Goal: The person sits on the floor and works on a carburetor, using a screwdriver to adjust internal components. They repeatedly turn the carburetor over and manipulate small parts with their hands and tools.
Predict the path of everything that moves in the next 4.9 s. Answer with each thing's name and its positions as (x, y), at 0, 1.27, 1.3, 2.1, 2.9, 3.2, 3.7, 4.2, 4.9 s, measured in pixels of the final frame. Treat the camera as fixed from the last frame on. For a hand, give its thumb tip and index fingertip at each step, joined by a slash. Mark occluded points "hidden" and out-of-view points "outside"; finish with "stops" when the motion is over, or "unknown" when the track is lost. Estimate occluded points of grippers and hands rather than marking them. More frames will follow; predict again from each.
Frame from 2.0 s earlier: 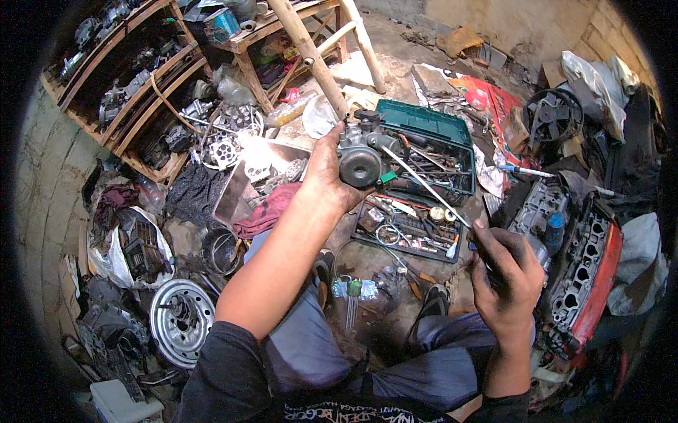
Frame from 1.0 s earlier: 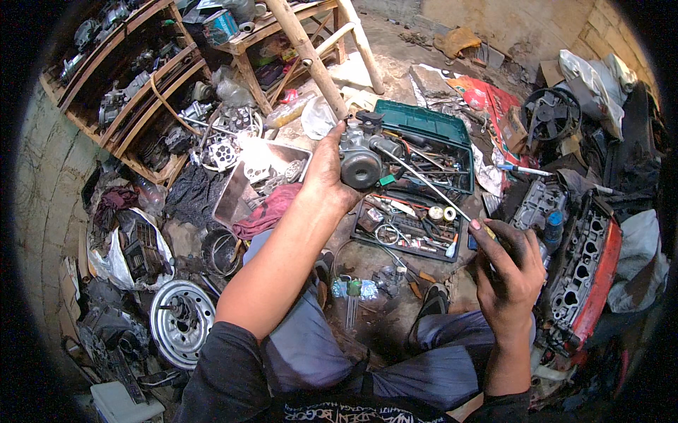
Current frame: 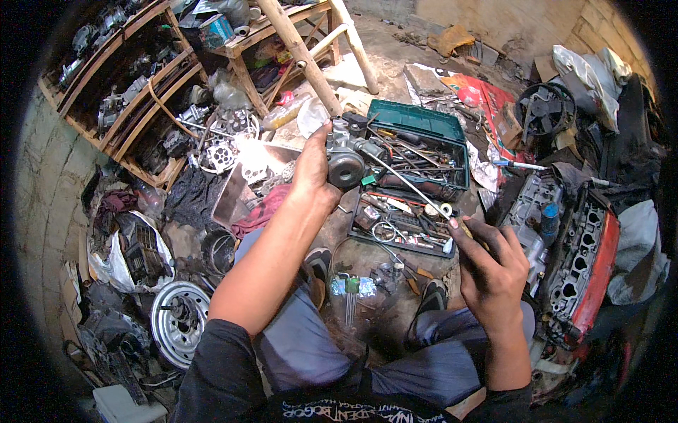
metal carburetor: (349, 157) (353, 154) (353, 154) (358, 152) (360, 153) (362, 153) (360, 153) stops
long screwdriver with yellow and black handle: (427, 200) (426, 212) (426, 212) (448, 191) (436, 198) (438, 198) (441, 201) (433, 211) (431, 214)
left hand: (328, 123)/(346, 123) (330, 120)/(343, 121) (330, 120)/(343, 121) (336, 127)/(362, 124) (339, 127)/(363, 123) (340, 127)/(365, 126) (341, 122)/(358, 123) (339, 126)/(352, 128) (338, 127)/(342, 119)
right hand: (470, 255)/(458, 226) (463, 258)/(463, 236) (462, 258)/(462, 235) (479, 255)/(477, 212) (474, 249)/(474, 219) (475, 248)/(474, 217) (478, 252)/(477, 218) (468, 258)/(467, 235) (464, 257)/(465, 236)

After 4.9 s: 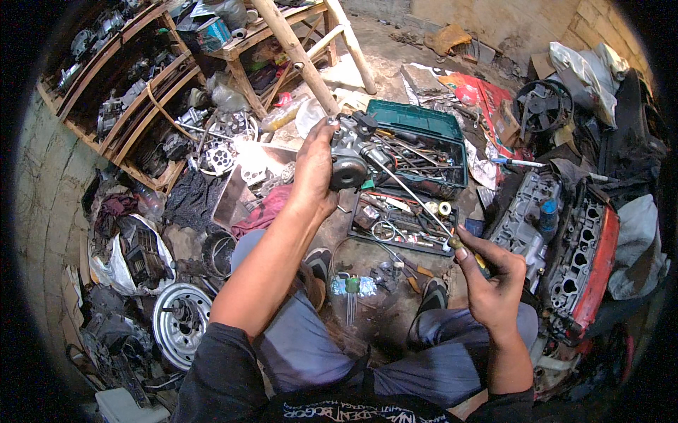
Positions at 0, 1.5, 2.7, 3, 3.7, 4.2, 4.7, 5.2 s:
long screwdriver with yellow and black handle: (428, 211) (426, 213) (443, 195) (443, 197) (445, 199) (441, 211) (435, 215) (429, 214)
left hand: (335, 127)/(338, 119) (334, 123)/(332, 115) (340, 125)/(366, 125) (342, 127)/(369, 127) (344, 124)/(365, 127) (340, 129)/(360, 129) (335, 126)/(344, 125) (338, 128)/(338, 119)
right hand: (462, 253)/(462, 232) (462, 245)/(449, 233) (484, 245)/(487, 213) (482, 247)/(483, 216) (483, 246)/(483, 215) (472, 257)/(475, 230) (465, 258)/(470, 238) (456, 253)/(459, 239)

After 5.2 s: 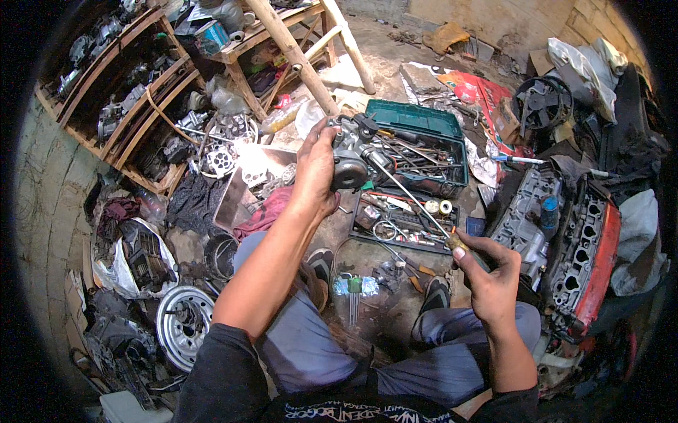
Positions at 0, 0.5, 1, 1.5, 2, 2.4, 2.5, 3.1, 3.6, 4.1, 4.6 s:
metal carburetor: (354, 153) (352, 145) (335, 112) (339, 126) (342, 128) (331, 115) (329, 115) (362, 147) (380, 164) (370, 180) (356, 187)
long screwdriver with yellow and black handle: (428, 214) (425, 205) (446, 190) (444, 183) (439, 195) (439, 194) (440, 193) (444, 165) (449, 167) (415, 261) (407, 270)
left hand: (336, 130)/(336, 121) (326, 117)/(348, 115) (331, 110)/(308, 82) (310, 108)/(311, 90) (320, 111)/(326, 92) (306, 108)/(297, 77) (302, 109)/(291, 75) (341, 137)/(371, 124) (361, 129)/(393, 135) (353, 156)/(379, 157) (342, 168)/(357, 168)
right hand: (456, 252)/(459, 238) (459, 245)/(456, 235) (477, 231)/(482, 211) (477, 230)/(474, 212) (474, 231)/(467, 211) (482, 231)/(475, 212) (482, 232)/(475, 212) (462, 228)/(466, 192) (453, 191)/(461, 182) (419, 275)/(428, 265) (379, 276)/(382, 270)

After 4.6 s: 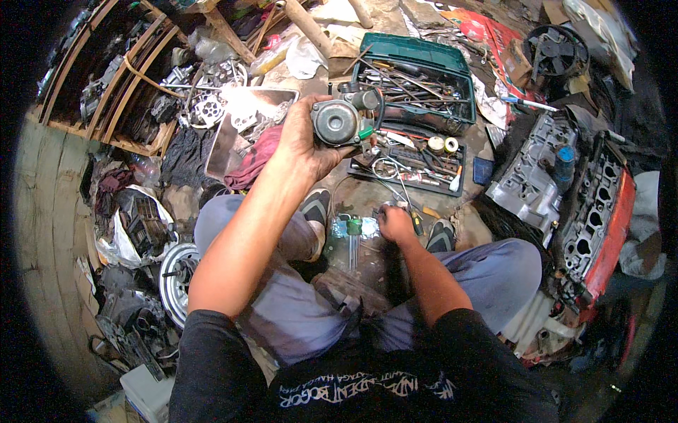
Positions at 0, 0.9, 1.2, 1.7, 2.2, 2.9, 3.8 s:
metal carburetor: (343, 116) (344, 108) (330, 115) (326, 119) (330, 106) (437, 119) (447, 126)
hex key set in green holder: (354, 240) (353, 241) (354, 241) (366, 180) (389, 185) stops
left hand: (326, 96)/(345, 96) (323, 87)/(344, 88) (311, 97)/(337, 93) (301, 99)/(326, 99) (298, 83)/(325, 80) (421, 70)/(422, 58) (451, 136)/(437, 107)
right hand: (380, 217)/(383, 211) (360, 219)/(358, 210) (355, 225)/(354, 215) (393, 178)/(394, 168) (400, 102)/(400, 103) (464, 127)/(459, 58) (452, 132)/(473, 107)

